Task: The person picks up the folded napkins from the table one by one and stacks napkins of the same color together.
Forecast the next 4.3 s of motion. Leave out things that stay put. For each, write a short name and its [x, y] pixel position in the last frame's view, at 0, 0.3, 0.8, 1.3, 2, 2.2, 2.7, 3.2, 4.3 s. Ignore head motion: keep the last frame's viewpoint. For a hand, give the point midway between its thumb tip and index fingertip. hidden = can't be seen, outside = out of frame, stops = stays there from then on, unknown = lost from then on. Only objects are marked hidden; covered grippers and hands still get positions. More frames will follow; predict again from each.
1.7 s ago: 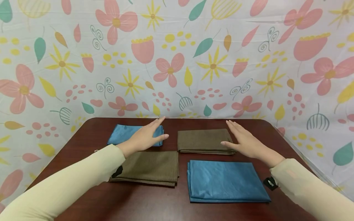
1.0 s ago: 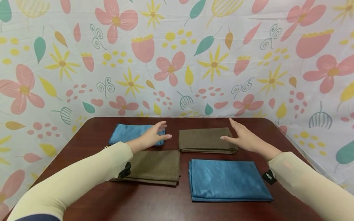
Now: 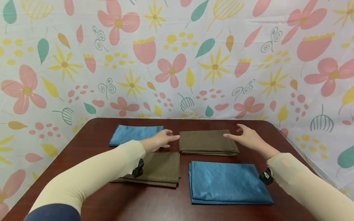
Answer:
folded brown napkin: [208, 141] [208, 141] [208, 141] [208, 141] [208, 141] [208, 141] [209, 141] [210, 138] [206, 130]
left hand: [182, 133] [183, 135] [185, 139] [185, 139] [187, 140] [188, 140] [189, 139] [190, 135] [186, 128]
right hand: [237, 130] [238, 131] [238, 133] [240, 137] [237, 140] [239, 139] [240, 138] [241, 136] [238, 129]

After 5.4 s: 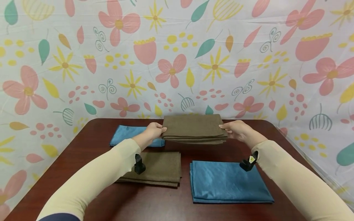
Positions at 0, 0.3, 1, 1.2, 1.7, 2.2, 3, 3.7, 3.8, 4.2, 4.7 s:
folded brown napkin: [194, 127] [190, 128] [184, 130] [182, 131] [178, 133] [170, 137] [159, 144] [152, 150] [152, 150] [149, 155] [147, 162]
left hand: [171, 128] [168, 129] [161, 128] [159, 129] [153, 131] [145, 135] [134, 141] [127, 148] [126, 149] [127, 154] [124, 160]
right hand: [226, 126] [223, 127] [217, 131] [215, 132] [213, 133] [206, 137] [197, 143] [190, 148] [189, 150] [187, 154] [185, 159]

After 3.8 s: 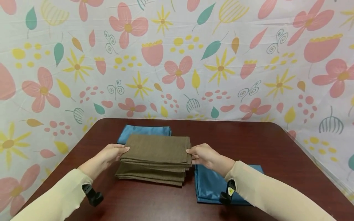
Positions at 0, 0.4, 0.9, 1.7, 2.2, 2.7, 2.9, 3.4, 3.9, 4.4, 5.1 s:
folded brown napkin: [157, 150] [155, 154] [152, 161] stops
left hand: [133, 148] [134, 153] [130, 158] [130, 161] [129, 161] [129, 161] [126, 161] [122, 154] [130, 154] [140, 153] [155, 152]
right hand: [194, 150] [192, 155] [190, 159] [188, 163] [188, 163] [193, 158] [194, 157] [198, 156] [202, 155] [208, 154] [219, 153]

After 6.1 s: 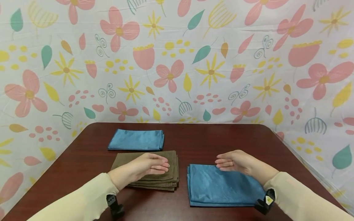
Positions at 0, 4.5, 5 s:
left hand: [172, 161] [203, 178] [197, 171]

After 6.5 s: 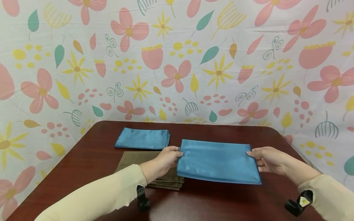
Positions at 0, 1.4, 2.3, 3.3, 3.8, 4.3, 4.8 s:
folded blue satin napkin: [217, 161] [198, 140] [187, 134] [166, 126] [162, 124] [157, 124] [153, 124]
left hand: [186, 151] [170, 136] [160, 129] [143, 119] [139, 117] unknown
right hand: [250, 154] [232, 131] [222, 126] [203, 119] [198, 118] [192, 118] [188, 119]

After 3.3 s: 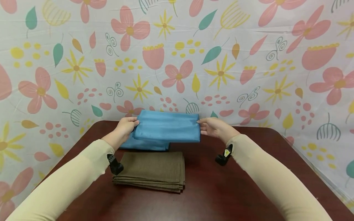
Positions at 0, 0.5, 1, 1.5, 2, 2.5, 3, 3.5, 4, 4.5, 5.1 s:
folded blue satin napkin: [167, 126] [162, 125] [157, 124] [153, 124] [151, 126] [149, 128] [147, 132] [146, 136] stops
right hand: [204, 120] [199, 119] [193, 119] [189, 120] [186, 122] [184, 126] [181, 130] [179, 133] [180, 135] [179, 136] [178, 138]

